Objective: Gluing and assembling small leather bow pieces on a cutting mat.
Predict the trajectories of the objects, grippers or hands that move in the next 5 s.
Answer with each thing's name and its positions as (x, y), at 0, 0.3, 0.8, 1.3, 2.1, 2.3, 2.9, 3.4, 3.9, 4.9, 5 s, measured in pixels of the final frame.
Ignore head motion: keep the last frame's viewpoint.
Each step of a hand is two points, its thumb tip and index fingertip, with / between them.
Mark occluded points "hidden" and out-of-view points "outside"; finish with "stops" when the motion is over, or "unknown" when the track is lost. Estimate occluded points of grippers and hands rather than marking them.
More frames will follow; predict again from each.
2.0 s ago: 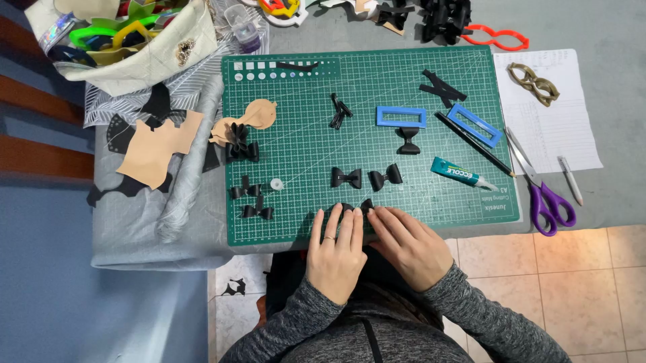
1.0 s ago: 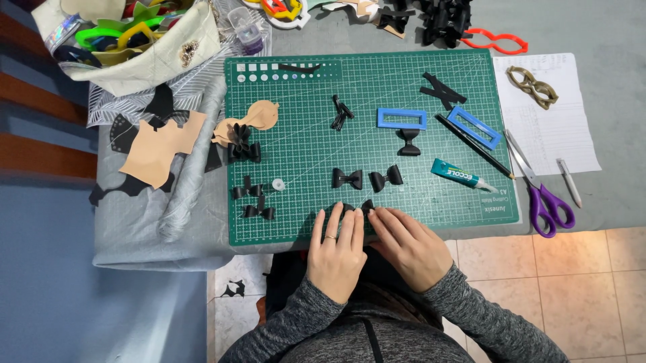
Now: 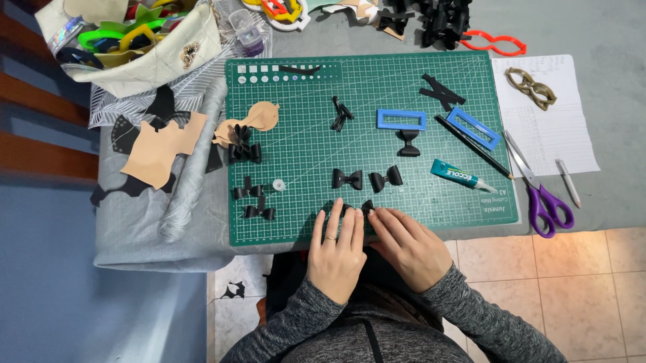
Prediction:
right hand: (378, 243)/(372, 210) (378, 243)/(372, 210) (378, 244)/(373, 211) (379, 244)/(373, 212) (379, 243)/(373, 212) (378, 244)/(373, 211) (379, 245)/(373, 211) (380, 241)/(378, 218) (376, 243)/(435, 188) (371, 215)/(370, 207) (371, 214)/(370, 207)

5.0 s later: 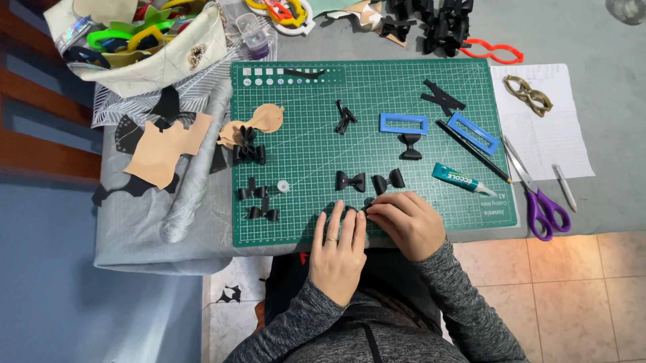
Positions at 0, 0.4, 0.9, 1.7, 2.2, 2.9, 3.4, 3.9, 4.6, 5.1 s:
black leather bow with clip: (360, 210) (361, 210) (363, 214) (363, 214) (361, 215) (346, 173) (347, 178) stops
black leather bow: (388, 182) (388, 182) (388, 182) (388, 182) (388, 182) (385, 185) (384, 188) (369, 215) (367, 221) (361, 215)
left hand: (355, 240)/(362, 210) (356, 239)/(363, 211) (356, 236)/(363, 211) (359, 233)/(363, 211) (353, 241)/(358, 212) (337, 247)/(342, 225) (338, 243)/(343, 223) (365, 226)/(372, 205) (369, 237)/(364, 214) (354, 232)/(353, 214)
right hand: (373, 214)/(373, 206) (373, 214)/(374, 207) (385, 218)/(383, 218) (379, 217)/(378, 212) (369, 210)/(372, 208) (356, 172)/(361, 166) (394, 195)/(387, 181) (381, 223)/(379, 220) (466, 191)/(465, 176) (458, 195)/(484, 178)

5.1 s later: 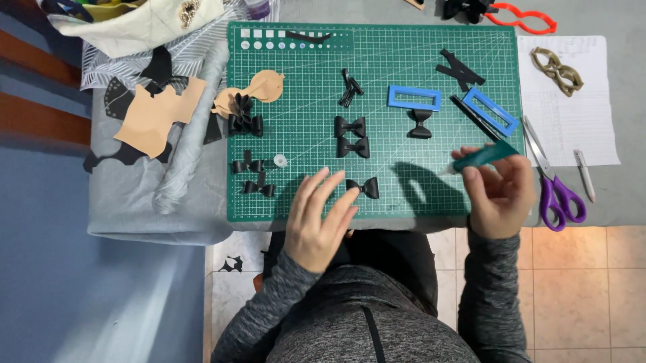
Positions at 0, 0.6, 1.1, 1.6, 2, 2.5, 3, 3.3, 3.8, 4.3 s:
teal glue tube: (482, 157) (404, 170) (383, 169) (379, 168) (377, 168) (375, 168) (376, 167) (376, 166) (374, 164) (401, 158)
left hand: (354, 205)/(354, 187) (393, 226)/(373, 189) (386, 221)/(369, 188) stops
right hand: (467, 171)/(498, 155) (428, 167)/(422, 164) (403, 171)/(402, 173) (399, 170)/(400, 172) (399, 175)/(401, 176) (399, 177)/(401, 178) (403, 177)/(405, 179) (406, 175)/(408, 178) (407, 173)/(408, 177) (443, 161)/(439, 162)

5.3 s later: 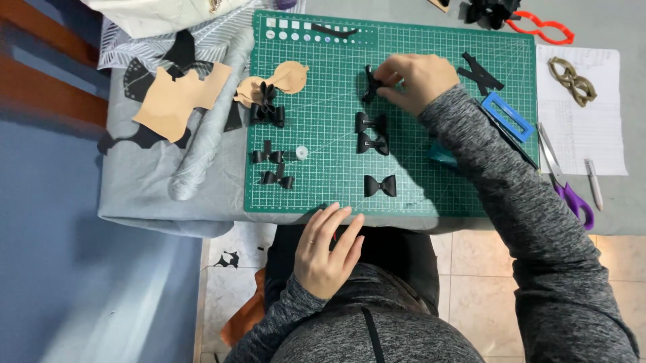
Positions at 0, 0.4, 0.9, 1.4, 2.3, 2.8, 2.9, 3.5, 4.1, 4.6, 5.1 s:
black metal hair clip: (378, 84) (389, 83) (384, 183) (390, 205) (390, 212) (395, 182) (389, 186) (384, 185) (384, 183) hidden hidden
left hand: (359, 234)/(362, 215) (353, 230)/(355, 215) (380, 202)/(376, 179) (385, 208)/(388, 203) (386, 211)/(387, 207) (375, 197)/(367, 178) (379, 197)/(374, 178) (382, 193)/(378, 178) (381, 190)/(381, 179) (383, 200)/(387, 182) (372, 206)/(387, 180)
right hand: (388, 88)/(385, 77) (401, 85)/(396, 82) (397, 192)/(396, 189) (400, 204)/(397, 200) (401, 209)/(399, 207) (412, 183)/(412, 178) (404, 185)/(405, 181) (399, 184)/(399, 182) (397, 185)/(396, 181) (393, 184)/(395, 183) (417, 186)/(415, 182)

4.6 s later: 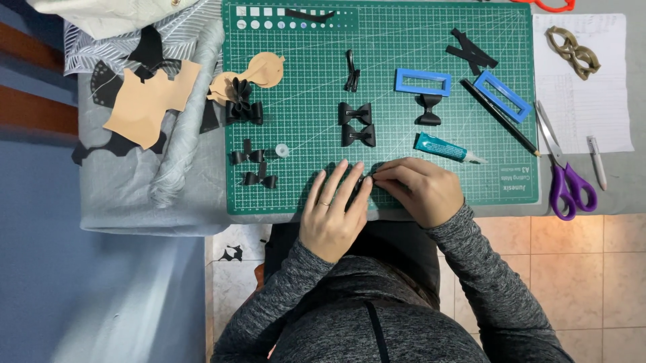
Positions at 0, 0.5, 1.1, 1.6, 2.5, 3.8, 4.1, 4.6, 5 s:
right hand: (380, 179)/(381, 177) (404, 180)/(402, 176) (389, 195)/(386, 180) (382, 197)/(382, 182) (383, 194)/(381, 179) stops

